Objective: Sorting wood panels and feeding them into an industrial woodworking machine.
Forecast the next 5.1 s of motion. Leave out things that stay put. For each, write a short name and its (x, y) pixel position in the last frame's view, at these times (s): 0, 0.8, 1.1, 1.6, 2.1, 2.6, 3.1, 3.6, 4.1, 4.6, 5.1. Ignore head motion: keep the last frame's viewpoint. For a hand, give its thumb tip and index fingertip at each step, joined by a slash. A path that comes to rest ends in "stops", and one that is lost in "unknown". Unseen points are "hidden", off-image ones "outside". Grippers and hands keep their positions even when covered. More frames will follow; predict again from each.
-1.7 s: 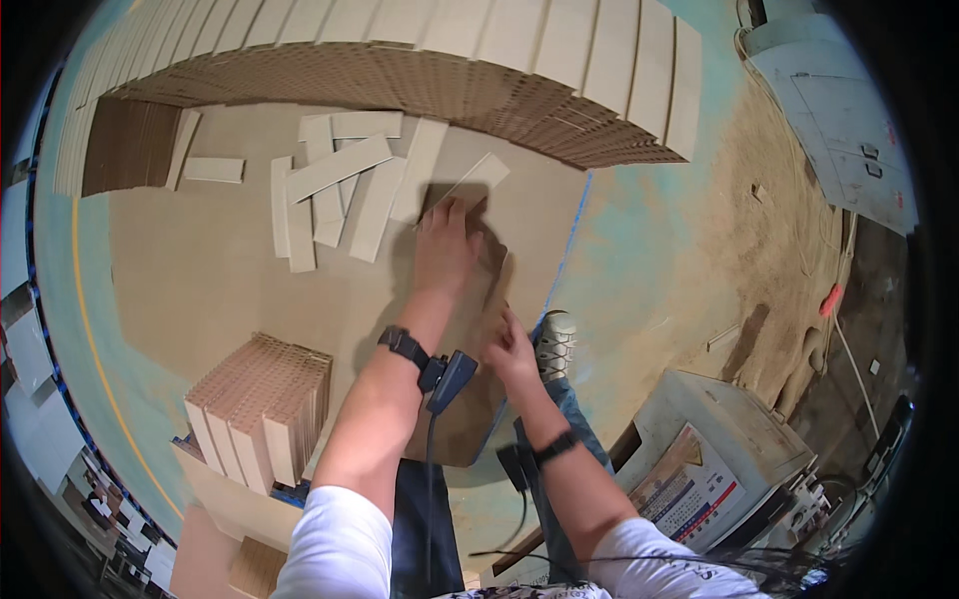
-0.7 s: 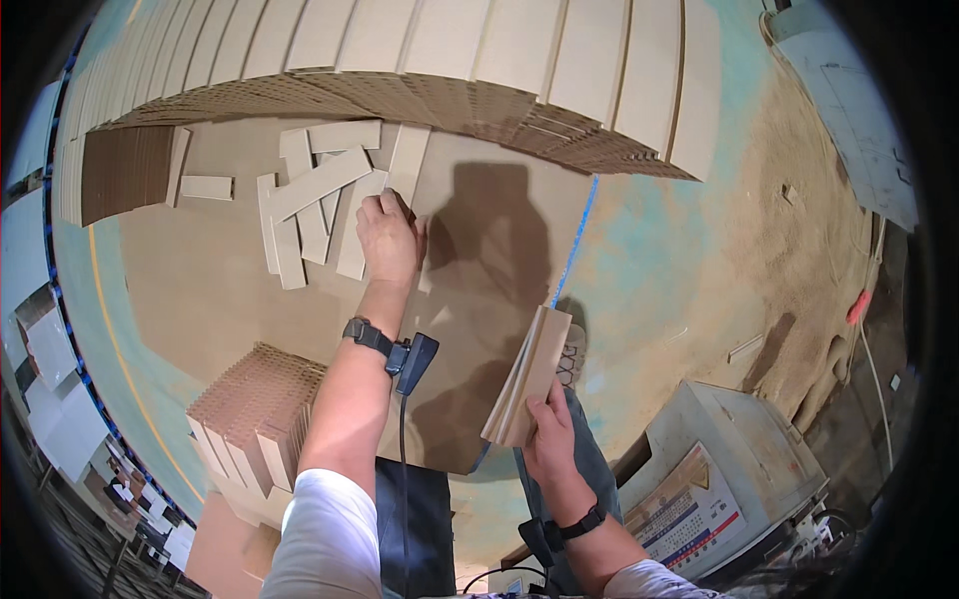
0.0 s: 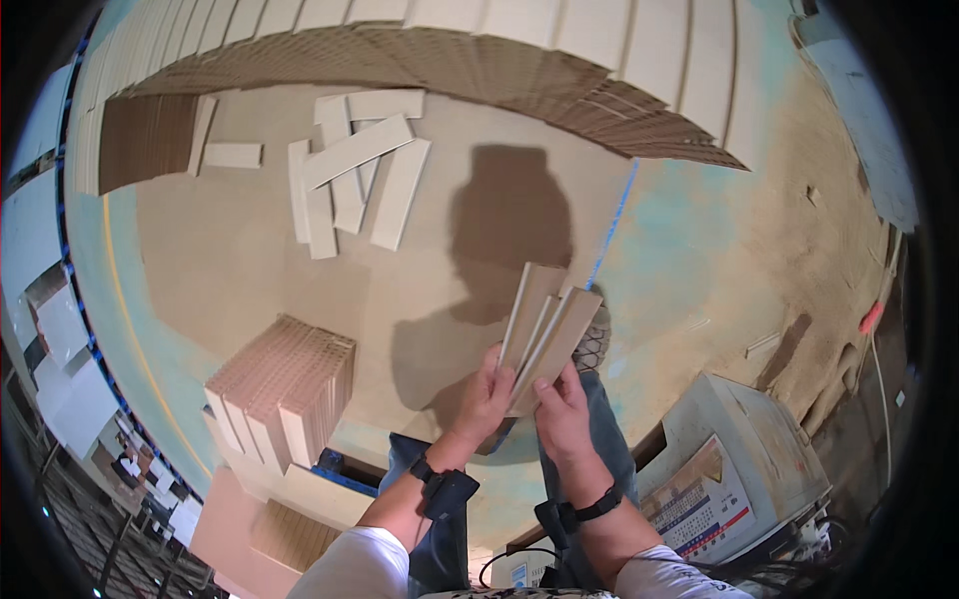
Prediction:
bunch of light wood panels: (545, 337) (359, 412) (355, 415) (360, 418) (347, 430) hidden hidden hidden hidden hidden hidden
bunch of light wood panels: (357, 151) (357, 151) (357, 151) (357, 151) (357, 151) (368, 148) (418, 178) (513, 364) (477, 429) (473, 427) (527, 395)
left hand: (524, 372)/(510, 346) (262, 417)/(235, 396) (267, 412)/(239, 390) (298, 445)/(316, 422) (416, 436)/(428, 433) (371, 164)/(316, 128) (420, 213)/(386, 189) (517, 393)/(519, 375) (481, 463)/(485, 449) (471, 454)/(481, 445) (345, 199)/(303, 197)
right hand: (539, 382)/(546, 346) (325, 451)/(347, 422) (308, 448)/(334, 417) (290, 380)/(300, 358) (453, 392)/(451, 380) (511, 418)/(501, 412) (519, 407)/(508, 400) (536, 387)/(523, 375) (473, 429)/(471, 409) (470, 434)/(469, 412) (542, 396)/(532, 383)

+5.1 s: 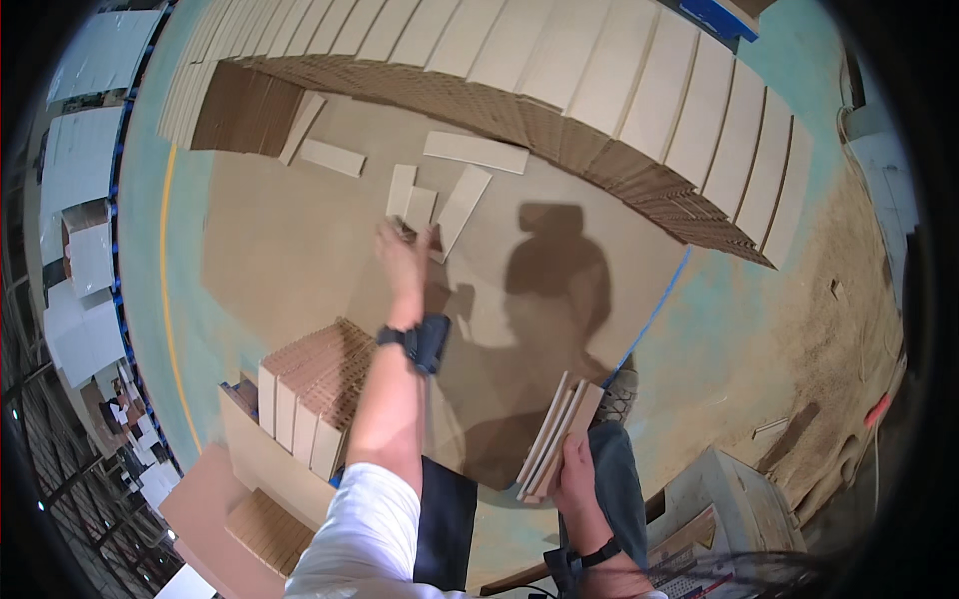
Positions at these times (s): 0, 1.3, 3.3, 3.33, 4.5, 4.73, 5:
bunch of light wood panels: (559, 436) (578, 424) (422, 401) (422, 401) (404, 403) stops
pair of light wood panels: (409, 207) (542, 405) hidden hidden hidden hidden hidden
left hand: (432, 230)/(392, 217) (546, 425)/(547, 392) (286, 389)/(299, 389) (287, 389)/(299, 389) (233, 289)/(237, 268) (278, 187)/(287, 161) (338, 170)/(352, 144)
right hand: (572, 438)/(564, 427) (591, 432)/(571, 418) (425, 401)/(426, 390) (423, 401)/(427, 390) (470, 249)/(481, 212) (466, 183)/(467, 144) (469, 188)/(471, 148)

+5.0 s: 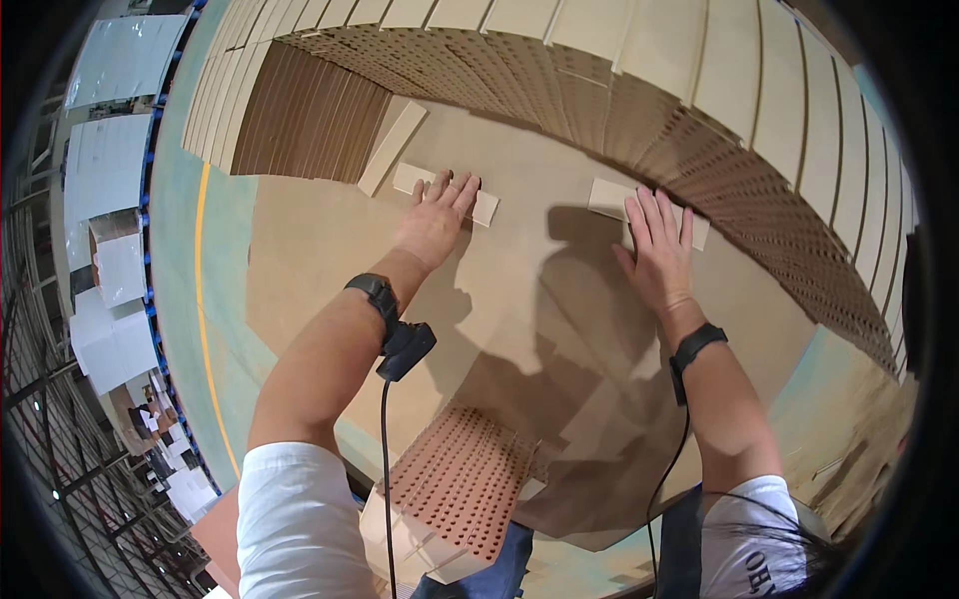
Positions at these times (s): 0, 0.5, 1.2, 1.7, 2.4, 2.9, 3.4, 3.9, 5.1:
short light wood panel: (447, 195) (423, 177) outside outside outside outside outside outside outside
long light wood panel: (391, 147) (428, 155) (497, 583) outside outside outside outside (591, 596) outside
long light wood panel: (647, 213) (657, 215) (636, 407) (635, 598) outside outside outside outside outside
left hand: (451, 210)/(471, 176) (429, 190)/(409, 165) outside/(525, 542) outside outside outside outside outside outside
right hand: (624, 250)/(635, 201) (634, 256)/(644, 203) (657, 383)/(648, 377) (659, 591)/(660, 573) outside/(625, 583) outside outside outside/(620, 567) outside/(576, 587)

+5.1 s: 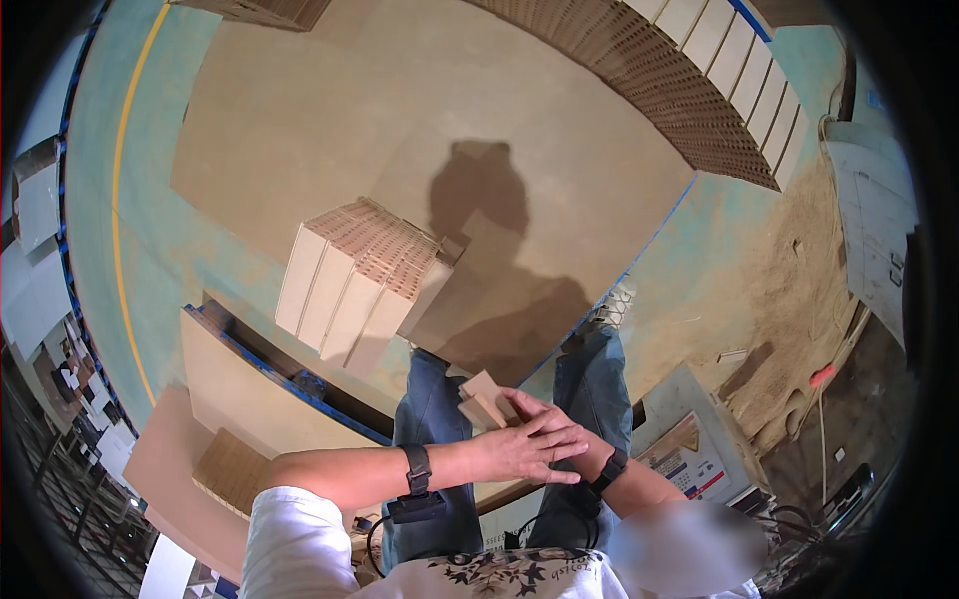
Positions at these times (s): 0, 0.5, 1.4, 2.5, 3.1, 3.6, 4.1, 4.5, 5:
short light wood panel: (484, 419) (461, 348) hidden hidden hidden hidden hidden hidden hidden
long light wood panel: (487, 404) (473, 334) hidden hidden hidden hidden hidden hidden hidden
long light wood panel: (494, 401) (481, 328) hidden hidden hidden hidden hidden hidden hidden
left hand: (538, 463)/(579, 470) (435, 406)/(434, 395) (426, 340)/(409, 321) (267, 311)/(265, 290) (265, 281)/(244, 259) (412, 300)/(411, 247) (439, 442)/(427, 426) (364, 379)/(354, 366) (349, 370)/(342, 357)
right hand: (521, 398)/(499, 393) (468, 327)/(469, 316) (439, 246)/(446, 245) (449, 336)/(441, 317) (414, 335)/(420, 308) (648, 541)/(642, 510) unknown

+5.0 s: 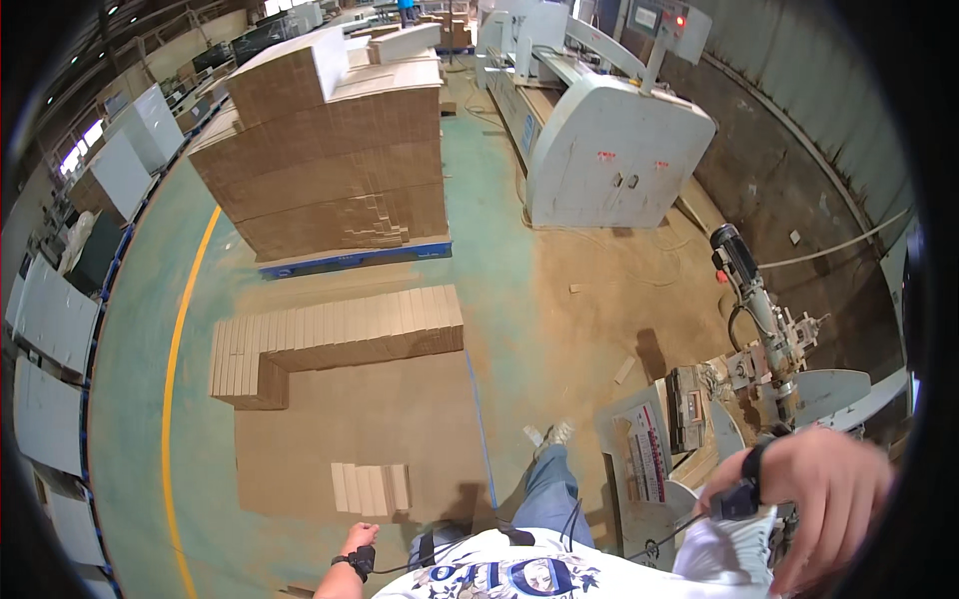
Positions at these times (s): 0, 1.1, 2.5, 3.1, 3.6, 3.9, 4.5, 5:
small wood panel with drilled holes: (625, 370) (624, 371) (567, 326) (433, 425) hidden hidden hidden (412, 510)
left hand: (379, 523)/(376, 527) (420, 321)/(413, 303) (443, 320)/(424, 305) (448, 447)/(445, 451) (393, 487)/(361, 489) (400, 498)/(370, 501) (408, 523)/(377, 524) (399, 518)/(366, 519)
right hand: (871, 460)/(868, 466) (618, 389)/(627, 396) (571, 354)/(568, 348) (456, 464)/(454, 463) (423, 491)/(423, 490) (425, 502)/(421, 501) (425, 521)/(428, 510) (421, 518)/(426, 510)

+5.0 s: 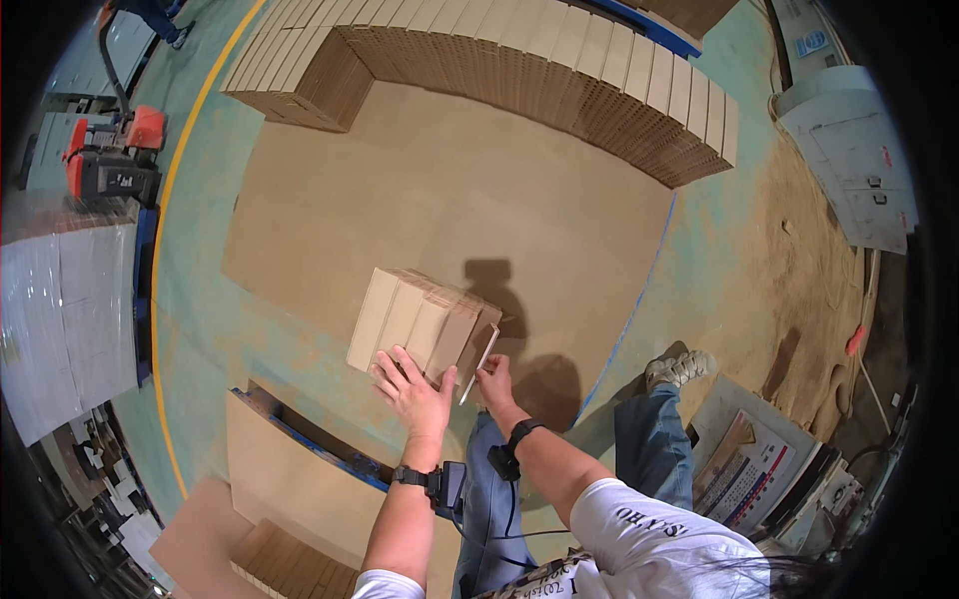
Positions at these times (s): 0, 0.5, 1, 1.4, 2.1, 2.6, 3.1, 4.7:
small wood panel with drilled holes: (479, 364) (469, 367) (493, 380) (469, 358) (528, 415) hidden hidden hidden
right hand: (476, 369)/(488, 359) (462, 372)/(487, 359) (483, 370)/(499, 370) (465, 360)/(492, 349) (682, 485)/(675, 479) (723, 594)/(724, 573) outside outside

